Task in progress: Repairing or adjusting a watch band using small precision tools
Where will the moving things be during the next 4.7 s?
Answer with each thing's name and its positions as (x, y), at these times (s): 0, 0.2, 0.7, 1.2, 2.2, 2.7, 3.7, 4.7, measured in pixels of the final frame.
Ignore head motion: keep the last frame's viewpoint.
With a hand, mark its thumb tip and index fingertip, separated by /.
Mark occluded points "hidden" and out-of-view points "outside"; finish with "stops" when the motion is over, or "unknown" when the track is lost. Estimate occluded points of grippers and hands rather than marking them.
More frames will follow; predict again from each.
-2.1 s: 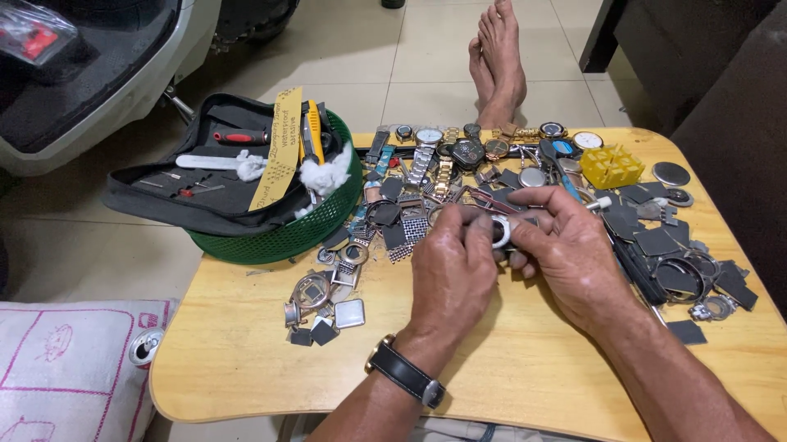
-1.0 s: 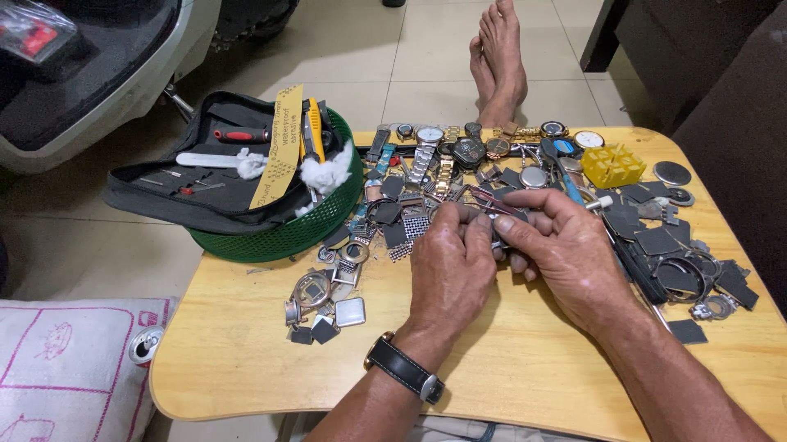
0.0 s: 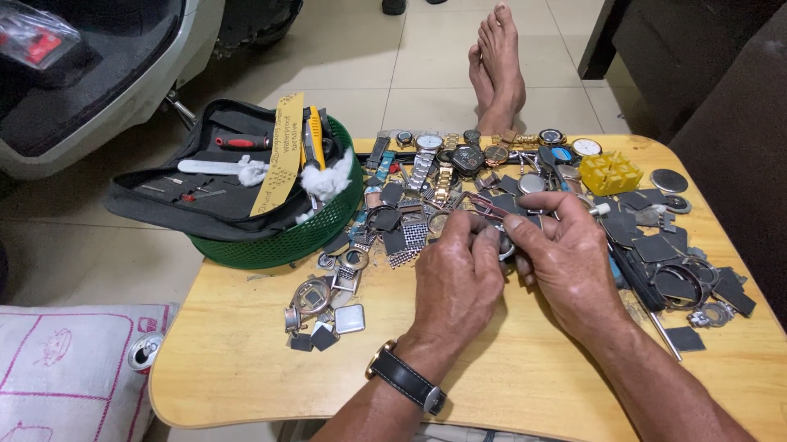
left hand: (488, 232)/(494, 236) (469, 226)/(477, 224) (483, 227)/(492, 224) (486, 231)/(501, 234) (492, 233)/(494, 218) (483, 229)/(494, 229) stops
right hand: (513, 222)/(526, 203) (499, 238)/(512, 205) (509, 222)/(524, 204) (511, 219)/(524, 201) (515, 219)/(524, 203) (507, 229)/(521, 202) (494, 229)/(515, 202) (502, 230)/(518, 205)

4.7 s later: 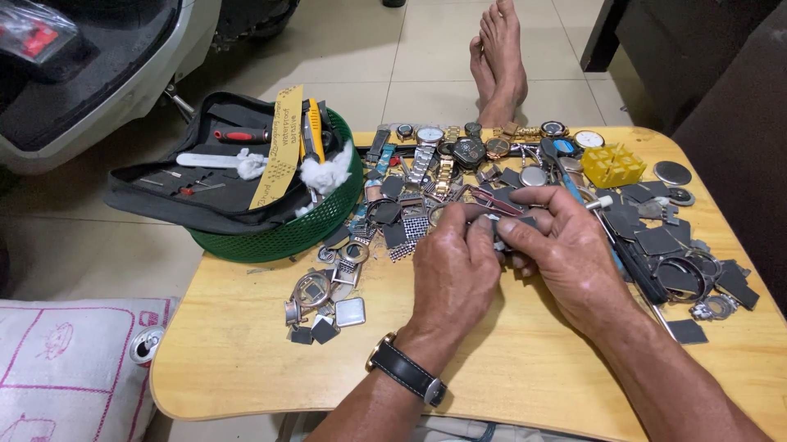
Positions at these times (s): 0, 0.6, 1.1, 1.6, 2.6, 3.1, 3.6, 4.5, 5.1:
right hand: (501, 224)/(516, 197) (501, 217)/(514, 196) (497, 225)/(511, 202) (506, 215)/(521, 194) (498, 225)/(515, 200) (505, 218)/(522, 198) (514, 214)/(525, 195) (509, 215)/(521, 196) (507, 216)/(519, 197)

